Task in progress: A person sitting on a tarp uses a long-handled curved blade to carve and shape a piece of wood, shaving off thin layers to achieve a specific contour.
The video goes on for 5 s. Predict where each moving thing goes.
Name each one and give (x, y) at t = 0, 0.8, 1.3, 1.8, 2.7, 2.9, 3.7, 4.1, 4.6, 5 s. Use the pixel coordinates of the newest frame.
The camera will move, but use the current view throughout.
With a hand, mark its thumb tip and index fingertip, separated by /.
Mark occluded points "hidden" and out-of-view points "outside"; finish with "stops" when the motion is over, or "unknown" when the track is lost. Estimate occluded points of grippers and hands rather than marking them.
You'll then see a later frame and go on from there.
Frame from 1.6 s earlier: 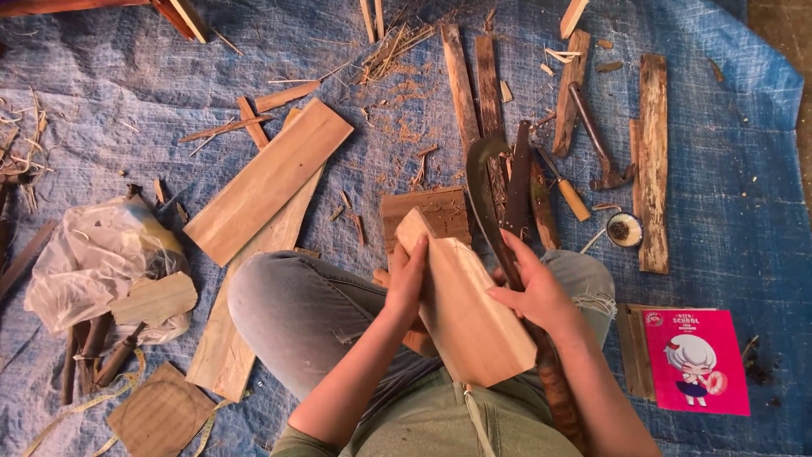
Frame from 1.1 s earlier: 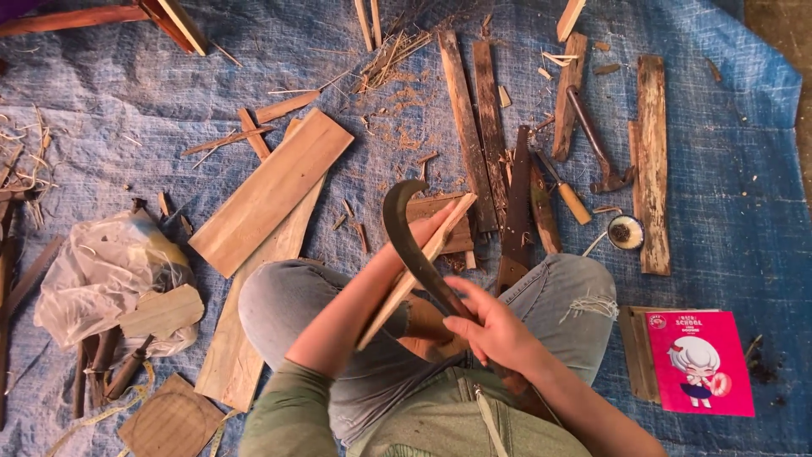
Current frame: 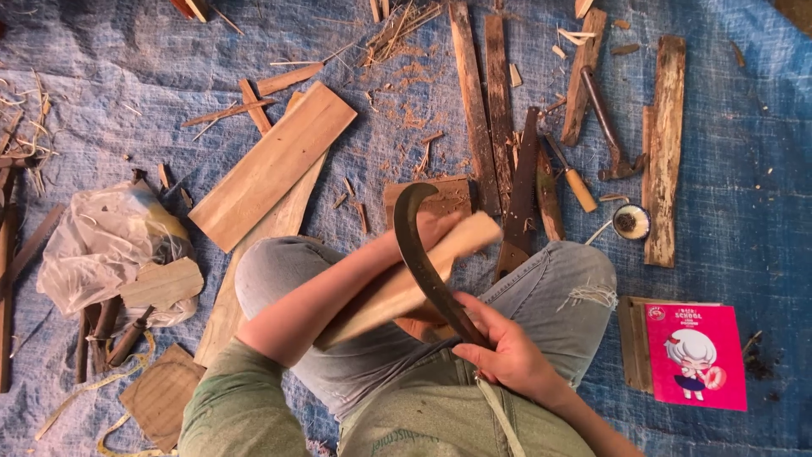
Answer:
paddle-shaped wooden board: (406, 284) (431, 329) (421, 266) (432, 212) (391, 207) (340, 205) (411, 203) (411, 200) (399, 201) (399, 196)
long-handled curved billhook: (469, 333) (485, 314) (487, 308) (531, 288) (466, 291) (429, 289) (531, 246) (502, 268) (473, 255) (472, 248)
left hand: (462, 215)/(478, 241) (445, 373)/(445, 275) (401, 271)/(399, 266) (429, 222)/(439, 207) (390, 226)/(399, 207) (345, 223)/(355, 200) (410, 235)/(416, 207) (405, 198)/(405, 199) (391, 195)/(393, 200) (391, 196)/(391, 191)
right hand: (460, 355)/(453, 296) (477, 330)/(480, 269) (481, 325)/(472, 272) (529, 283)/(511, 262) (446, 304)/(448, 261) (412, 301)/(411, 258) (503, 258)/(500, 241) (490, 274)/(495, 292) (469, 259)/(470, 266) (467, 250)/(467, 262)

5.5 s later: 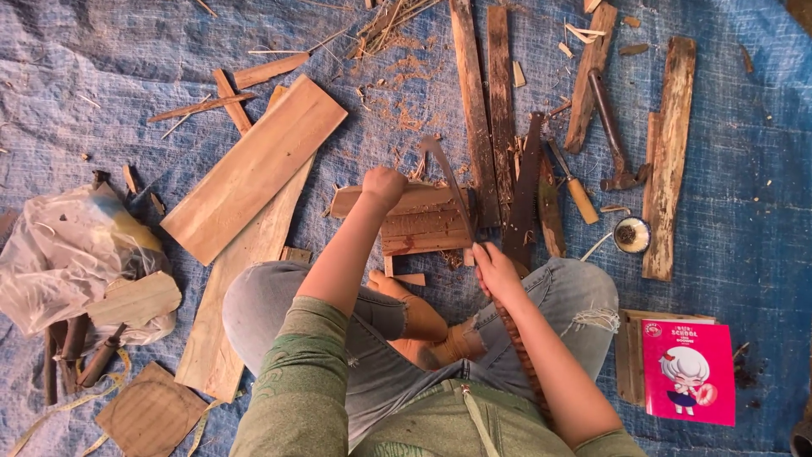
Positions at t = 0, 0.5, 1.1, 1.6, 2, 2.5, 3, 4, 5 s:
long-handled curved billhook: (480, 249) (470, 247) (472, 247) (463, 255) (463, 254) (470, 248) (462, 252) (456, 247) (471, 244)
left hand: (395, 183)/(397, 189) (392, 185)/(397, 191) (388, 187)/(393, 193) (389, 188)/(392, 194) (388, 189)/(391, 195) (387, 191)/(391, 196) (387, 190)/(390, 195) (391, 205)/(393, 211) (393, 205)/(394, 212)
right hand: (476, 246)/(470, 258) (464, 246)/(463, 261) (466, 246)/(463, 260) (458, 254)/(461, 263) (461, 250)/(459, 266) (466, 245)/(464, 262) (459, 249)/(457, 266) (455, 243)/(453, 259) (469, 242)/(465, 259)

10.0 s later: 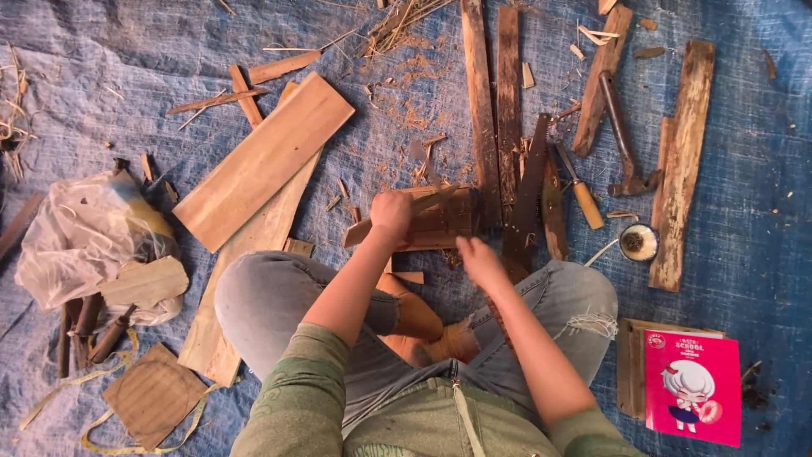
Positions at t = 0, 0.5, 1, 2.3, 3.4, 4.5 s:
paddle-shaped wooden board: (415, 206) (414, 205) (415, 209) (472, 203) (470, 202) (415, 195)
long-handled curved billhook: (463, 241) (464, 240) (462, 245) (499, 270) (500, 270) (482, 249)
left hand: (402, 200)/(404, 207) (400, 198)/(403, 205) (401, 199)/(402, 207) (448, 225)/(449, 216) (443, 229)/(448, 218) (397, 192)/(397, 194)
right hand: (459, 241)/(462, 258) (462, 240)/(462, 258) (456, 245)/(461, 260) (496, 271)/(489, 285) (498, 271)/(489, 287) (480, 248)/(477, 258)

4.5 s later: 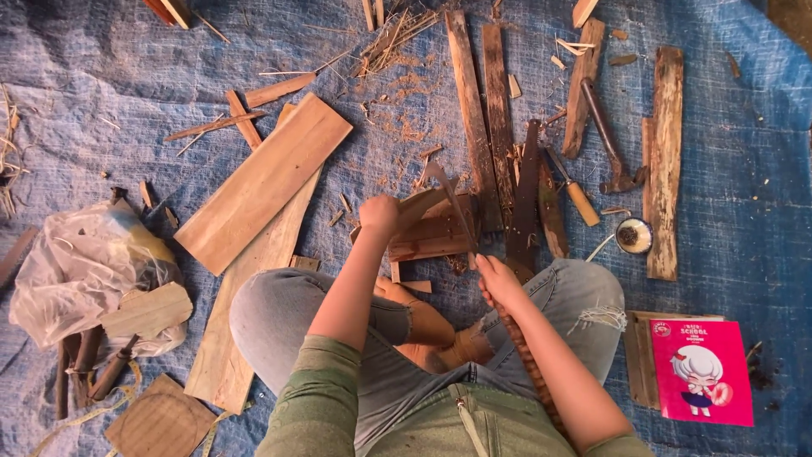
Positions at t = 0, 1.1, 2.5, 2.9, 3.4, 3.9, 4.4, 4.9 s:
paddle-shaped wooden board: (409, 211) (405, 213) (443, 188) (469, 231) (474, 228) (475, 228) (472, 226) (475, 238)
long-handled curved billhook: (480, 259) (475, 256) (491, 262) (543, 323) stops
left hand: (391, 209)/(391, 212) (389, 205)/(388, 211) (419, 217)/(438, 199) (474, 272)/(443, 207) (440, 231)/(435, 224) (443, 237)/(440, 235) (441, 237)/(438, 235) (441, 232)/(440, 221)
right hand: (478, 257)/(475, 268) (473, 255)/(472, 270) (497, 237)/(489, 221) (500, 225)/(501, 215) (538, 191)/(526, 183) (521, 186)/(524, 191) (529, 195)/(522, 193) (500, 230)/(499, 219)

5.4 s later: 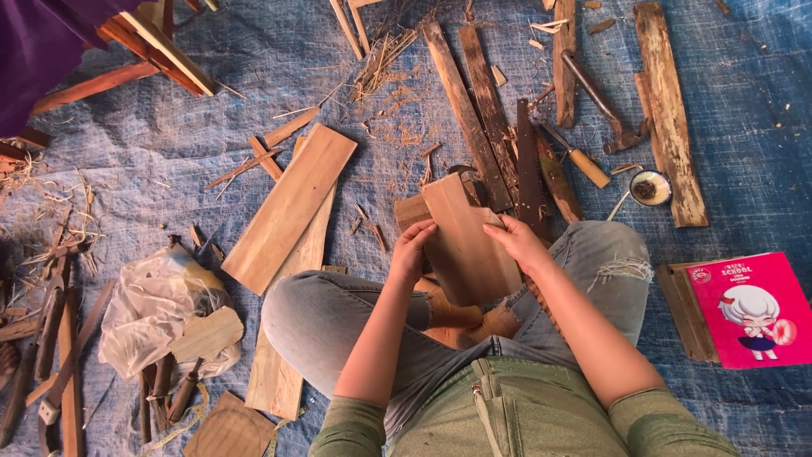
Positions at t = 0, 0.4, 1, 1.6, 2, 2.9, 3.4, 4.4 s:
paddle-shaped wooden board: (466, 244) (469, 254) (460, 255) (460, 250) (463, 248) (460, 241) (462, 240) (438, 234)
long-handled curved billhook: (533, 287) (533, 287) (533, 287) (533, 287) (533, 287) (533, 287) (533, 287) (492, 246)
left hand: (433, 228)/(432, 222) (451, 238)/(449, 228) (447, 234)/(445, 228) (434, 229)/(432, 225) (428, 227)/(427, 223) (400, 225)/(423, 224) (376, 213)/(422, 211) (400, 222)/(407, 231)
right hand: (485, 229)/(485, 222) (470, 225)/(485, 215) (456, 232)/(482, 213) (483, 220)/(487, 199) (502, 207)/(486, 204) (506, 208)/(488, 208) (497, 218)/(491, 213) (486, 260)/(501, 242)

